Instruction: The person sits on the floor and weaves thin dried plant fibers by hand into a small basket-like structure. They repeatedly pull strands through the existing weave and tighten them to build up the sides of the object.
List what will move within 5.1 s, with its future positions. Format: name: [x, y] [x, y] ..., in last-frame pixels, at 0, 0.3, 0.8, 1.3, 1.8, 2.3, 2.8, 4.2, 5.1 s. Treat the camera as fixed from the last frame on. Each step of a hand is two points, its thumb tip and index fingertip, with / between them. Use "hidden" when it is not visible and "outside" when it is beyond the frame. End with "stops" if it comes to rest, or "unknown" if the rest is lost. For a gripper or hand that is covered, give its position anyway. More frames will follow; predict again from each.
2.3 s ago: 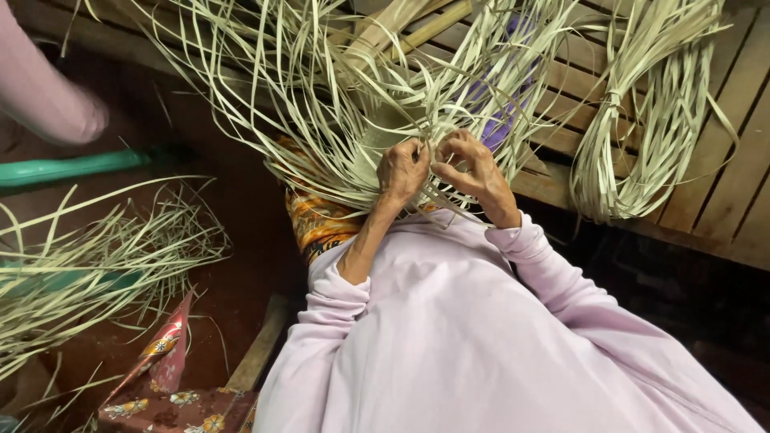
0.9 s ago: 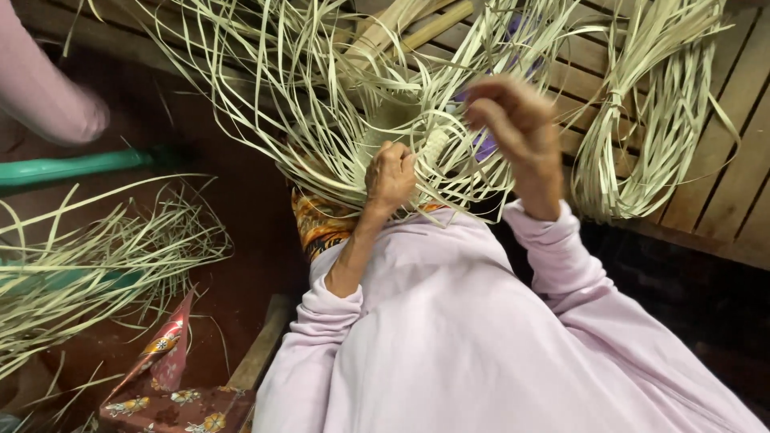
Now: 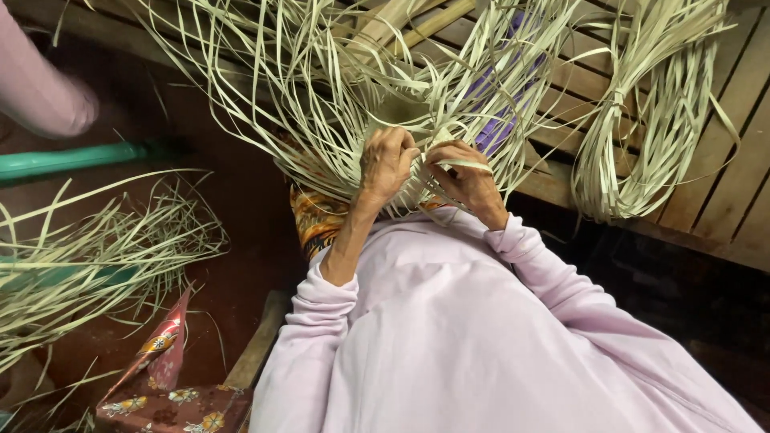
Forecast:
long pale fiber strand: [463, 164] [464, 163] [492, 165] [494, 158] [478, 166] [492, 164] [482, 138] [533, 70] [568, 144]
left hand: [417, 152]/[412, 149] [417, 149]/[415, 149] [421, 152]/[420, 154] [423, 153]/[427, 156] [417, 155]/[413, 157] [420, 148]/[419, 153] [424, 151]/[423, 153] [423, 148]/[423, 155] [425, 144]/[422, 142]
right hand: [427, 166]/[427, 165] [425, 165]/[427, 166] [441, 154]/[437, 166] [430, 157]/[428, 168] [426, 146]/[430, 142] [432, 160]/[440, 167] [433, 139]/[431, 148] [512, 94]/[512, 99] [528, 132]/[539, 136]

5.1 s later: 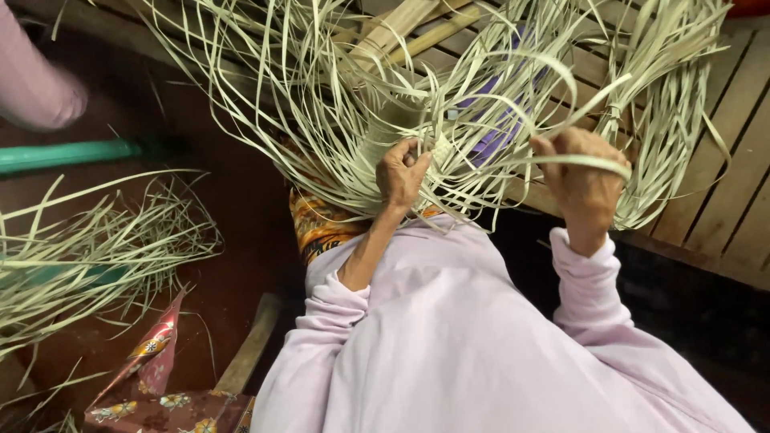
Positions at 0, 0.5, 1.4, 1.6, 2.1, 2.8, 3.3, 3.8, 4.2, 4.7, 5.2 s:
long pale fiber strand: [571, 158] [578, 218] [524, 189] [507, 137] [534, 185] [501, 125] [501, 145] [464, 275] [511, 181] [470, 270] [537, 211]
left hand: [428, 152]/[426, 150] [432, 155]/[427, 157] [429, 150]/[428, 148] [428, 154]/[432, 149] [434, 150]/[433, 158] [448, 150]/[444, 146] [423, 165]/[413, 176] [412, 167]/[418, 165] [414, 165]/[419, 163] [416, 158]/[416, 164] [423, 164]/[418, 164]
right hand: [533, 144]/[543, 148] [554, 220]/[587, 251] [430, 151]/[427, 143] [430, 150]/[432, 143] [439, 157]/[449, 153] [482, 162]/[483, 175] [519, 150]/[520, 126] [419, 160]/[424, 156] [424, 181]/[428, 183] [429, 185]/[432, 195] [422, 142]/[423, 149]

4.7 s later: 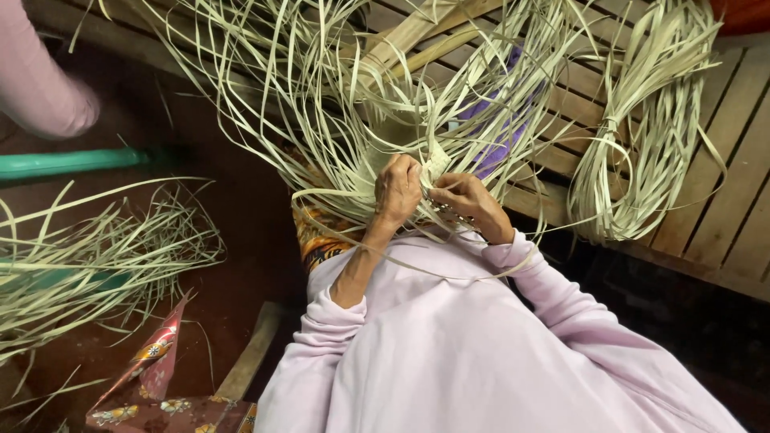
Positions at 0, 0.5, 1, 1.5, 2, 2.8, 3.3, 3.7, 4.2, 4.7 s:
long pale fiber strand: [469, 278] [534, 219] [490, 187] [487, 196] [480, 178] [478, 183] [507, 134] [609, 74] [538, 154] [621, 173]
left hand: [416, 168]/[416, 173] [423, 173]/[418, 173] [417, 171]/[421, 171] [426, 167]/[427, 175] [430, 170]/[428, 174] [433, 174]/[432, 178] [434, 166]/[431, 170] stops
right hand: [429, 194]/[432, 203] [423, 151]/[423, 158] [424, 162]/[430, 159] [442, 166]/[453, 176] [430, 153]/[433, 157] [433, 193]/[440, 181] [499, 145]/[502, 152] [585, 73]/[612, 46] [486, 153]/[497, 136] [590, 186]/[591, 199]

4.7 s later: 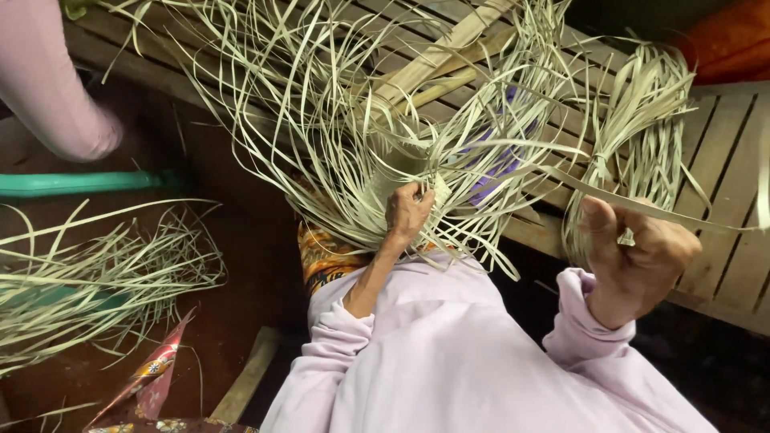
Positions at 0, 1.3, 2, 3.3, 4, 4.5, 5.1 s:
long pale fiber strand: [608, 197] [473, 196] [464, 192] [443, 239] [473, 234] [475, 273] [482, 252]
left hand: [431, 193]/[429, 197] [434, 189]/[428, 202] [447, 192]/[443, 195] [412, 203]/[411, 205] [414, 201]/[413, 201] [418, 198]/[421, 203] [419, 200]/[415, 204]
right hand: [580, 208]/[582, 222] [472, 209]/[476, 206] [477, 186]/[472, 187] [430, 200]/[432, 192] [429, 217]/[430, 215] [434, 221]/[438, 220] [438, 162]/[435, 165]

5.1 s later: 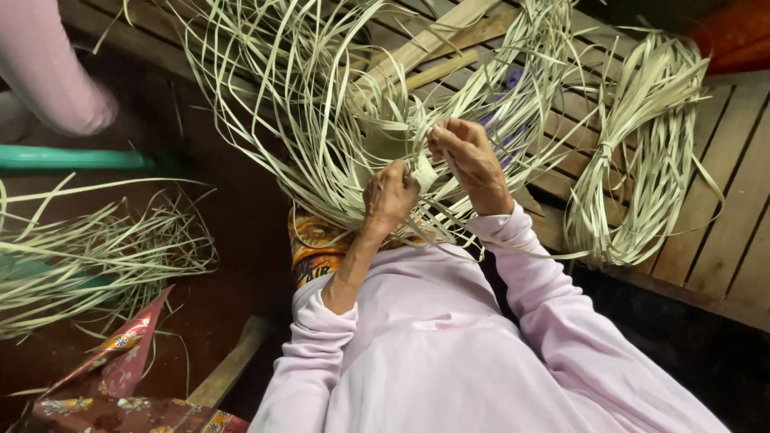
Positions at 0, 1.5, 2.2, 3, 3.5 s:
long pale fiber strand: [475, 235] [487, 267] [491, 261] [497, 256] [498, 264]
left hand: [411, 181]/[406, 185] [416, 177]/[412, 182] [420, 183]/[419, 185] stops
right hand: [428, 134]/[426, 139] [424, 183]/[426, 196] [425, 154]/[425, 164] [419, 166]/[424, 167] [431, 186]/[433, 189]

